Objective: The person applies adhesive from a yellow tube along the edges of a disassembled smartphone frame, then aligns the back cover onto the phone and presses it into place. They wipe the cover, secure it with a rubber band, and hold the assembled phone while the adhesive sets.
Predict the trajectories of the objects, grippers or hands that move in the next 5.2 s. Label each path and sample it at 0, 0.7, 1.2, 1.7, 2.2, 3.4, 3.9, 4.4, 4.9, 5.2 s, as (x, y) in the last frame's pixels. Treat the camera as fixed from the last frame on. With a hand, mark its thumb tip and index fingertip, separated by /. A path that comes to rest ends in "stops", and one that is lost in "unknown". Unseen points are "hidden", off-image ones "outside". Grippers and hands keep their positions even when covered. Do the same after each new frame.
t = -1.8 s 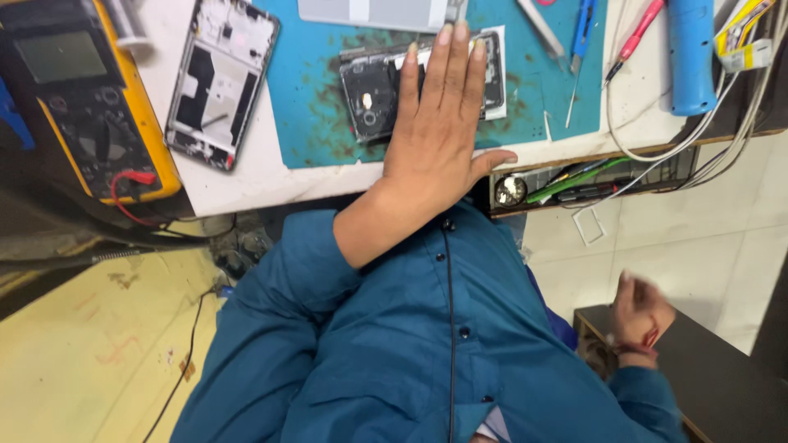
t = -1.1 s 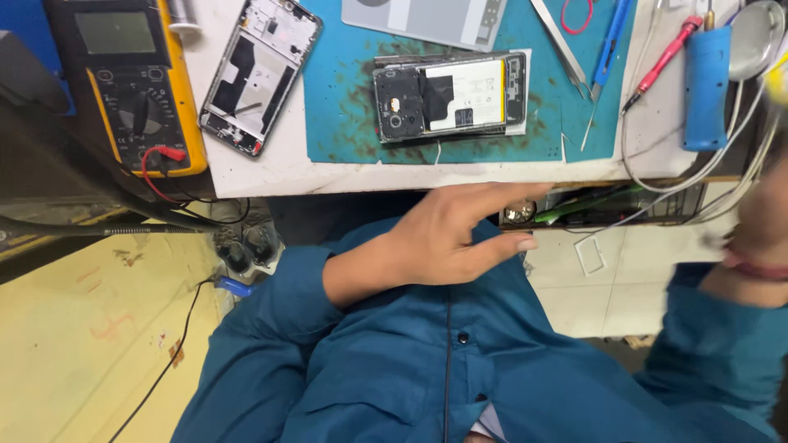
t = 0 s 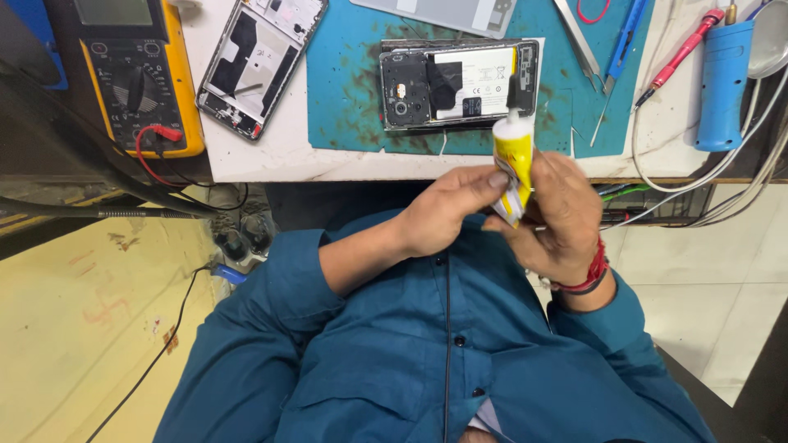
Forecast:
yellow adhesive tube: (513, 162) (500, 172) (563, 125) outside outside outside outside (585, 0) (586, 56) (581, 80)
left hand: (500, 178)/(527, 192) (473, 175)/(506, 146) (413, 105)/(426, 105) (467, 133)/(441, 130) (447, 127)/(424, 126) (468, 142)/(434, 137) (471, 141)/(437, 138) (475, 145)/(443, 140) (478, 151)/(447, 142) (476, 153)/(445, 142)
right hand: (487, 225)/(539, 154) (518, 179)/(499, 158) (567, 137)/(568, 109) outside outside outside outside (589, 21)/(590, 16) (587, 52)/(592, 43) (582, 76)/(586, 68)

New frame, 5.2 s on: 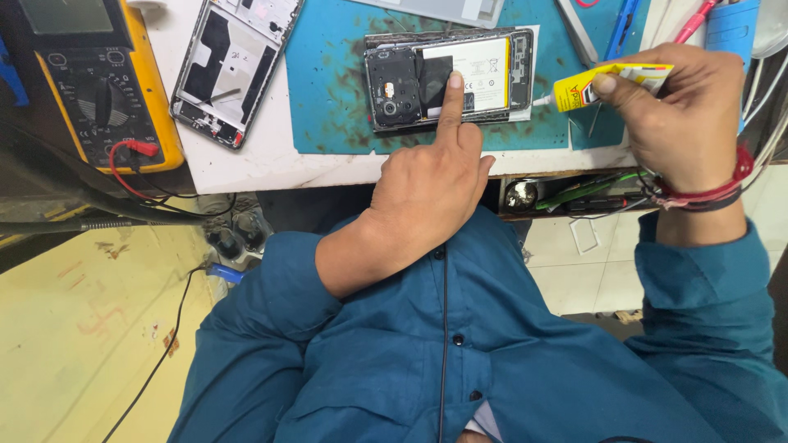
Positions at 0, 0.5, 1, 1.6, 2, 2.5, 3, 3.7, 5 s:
yellow adhesive tube: (601, 86) (630, 115) (582, 132) (569, 111) (566, 111) (552, 123) (551, 122) (524, 149) (509, 159)
left hand: (484, 162)/(452, 152) (443, 146)/(408, 127) (412, 156)/(370, 138) (421, 166)/(371, 151) (420, 165)/(371, 152) (418, 164)/(369, 153) stops
right hand: (599, 79)/(603, 69) (640, 122)/(636, 103) (574, 137)/(598, 125) (560, 115)/(583, 104) (560, 115)/(578, 104) (546, 125)/(564, 118) (543, 125)/(561, 118) (519, 146)/(536, 141) (513, 155)/(525, 150)

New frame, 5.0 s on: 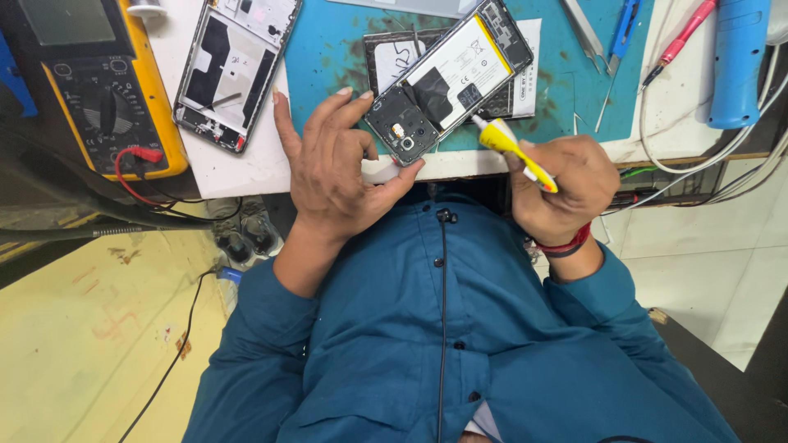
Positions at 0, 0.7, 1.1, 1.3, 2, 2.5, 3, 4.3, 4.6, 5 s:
yellow adhesive tube: (515, 151) (569, 113) (546, 130) (468, 166) (444, 172) (458, 167) (464, 165) (384, 97) (390, 112) (406, 141)
open smartphone with white battery: (448, 82) (449, 76) (454, 61) (450, 63) (440, 62) (443, 63) (444, 64) (427, 54) stops
left hand: (417, 157)/(368, 151) (413, 158)/(368, 149) (411, 145)/(367, 124) (404, 149)/(362, 127) (390, 146)/(356, 124) (391, 145)/(357, 125) (392, 146)/(359, 127) (387, 145)/(337, 122) stops
right hand: (519, 147)/(531, 142) (562, 107)/(578, 105) (541, 128)/(554, 126) (469, 166)/(479, 157) (442, 171)/(451, 166) (455, 165)/(464, 160) (465, 163)/(475, 159) (384, 99)/(385, 82) (393, 114)/(391, 99) (417, 145)/(409, 131)

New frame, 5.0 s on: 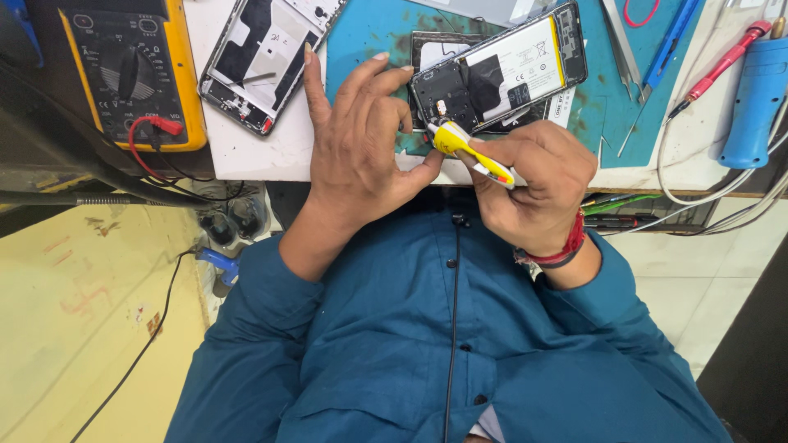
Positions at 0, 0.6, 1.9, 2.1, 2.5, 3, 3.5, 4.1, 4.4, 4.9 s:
yellow adhesive tube: (469, 151) (499, 142) (512, 43) (536, 29) (570, 18) (624, 5) (632, 34) (640, 104) (649, 118) (507, 80)
open smartphone with white battery: (499, 71) (500, 67) (496, 19) (498, 23) (498, 24) (503, 27) (506, 37) (516, 59) (517, 65) (506, 63)
left hand: (438, 148)/(401, 126) (440, 145)/(402, 121) (438, 106)/(394, 86) (439, 108)/(395, 88) (440, 110)/(396, 91) (443, 112)/(399, 93) (443, 117)/(401, 102) (446, 134)/(412, 116) (445, 134)/(414, 110) (438, 134)/(404, 106)
right hand: (477, 156)/(477, 143) (493, 141)/(501, 132) (506, 40)/(521, 33) (528, 26)/(545, 26) (561, 8)/(581, 11) outside/(629, 4) (624, 28)/(636, 33) (632, 96)/(644, 103) (640, 106)/(651, 118) (499, 74)/(516, 73)

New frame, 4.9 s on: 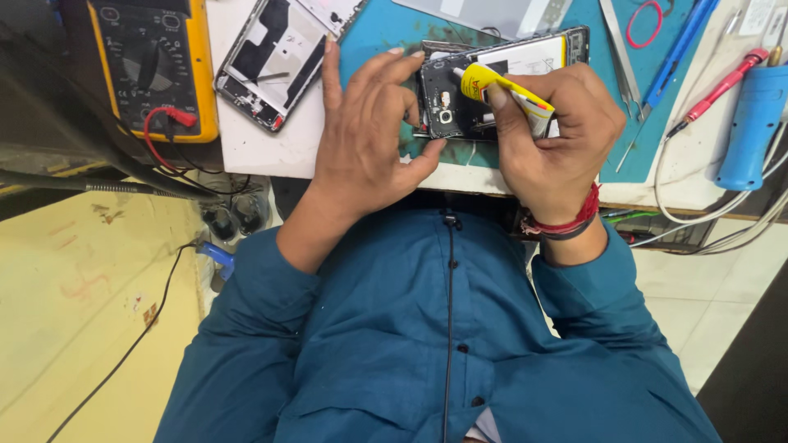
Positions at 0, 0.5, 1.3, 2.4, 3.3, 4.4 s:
yellow adhesive tube: (504, 94) (499, 96) (506, 104) (458, 118) (511, 185) (520, 219)
small black tube cap: hidden hidden hidden hidden (381, 156) (450, 194)
left hand: (437, 141)/(407, 113) (433, 140)/(401, 113) (435, 141)/(404, 115) (431, 144)/(399, 116) (345, 125)/(383, 143) (419, 158)/(452, 181)
right hand: (496, 88)/(512, 88) (494, 86)/(505, 87) (498, 97)/(513, 97) (454, 116)/(465, 111) (519, 193)/(513, 156) (499, 220)/(515, 196)

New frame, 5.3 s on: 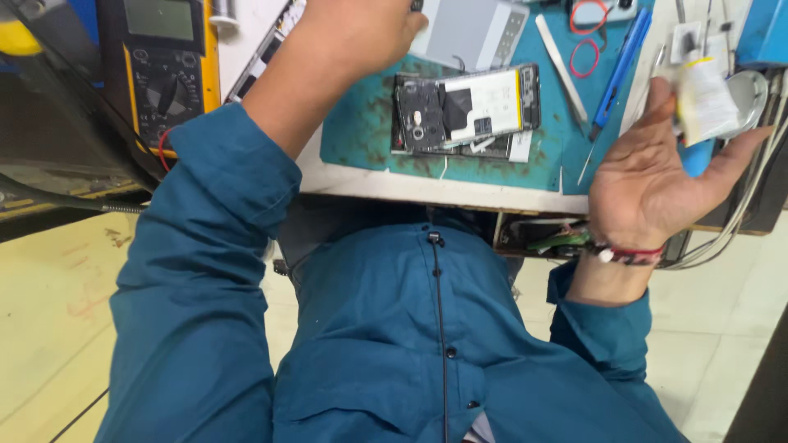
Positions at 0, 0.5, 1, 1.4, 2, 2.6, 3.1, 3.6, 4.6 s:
yellow adhesive tube: (702, 96) (721, 51) stops
light blue phone back cover: (476, 37) (492, 29) (493, 93) (480, 102) (479, 105) (480, 105) (477, 106) (475, 106) (488, 121)
small black tube cap: (565, 61) outside hidden hidden hidden hidden hidden hidden hidden
right hand: (751, 122)/(675, 90) (544, 115)/(588, 69) (498, 119)/(480, 53) (483, 117)/(448, 65) (476, 121)/(444, 69) (479, 113)/(454, 65) (534, 109)/(519, 52) (535, 109)/(524, 63) (510, 120)/(515, 83)

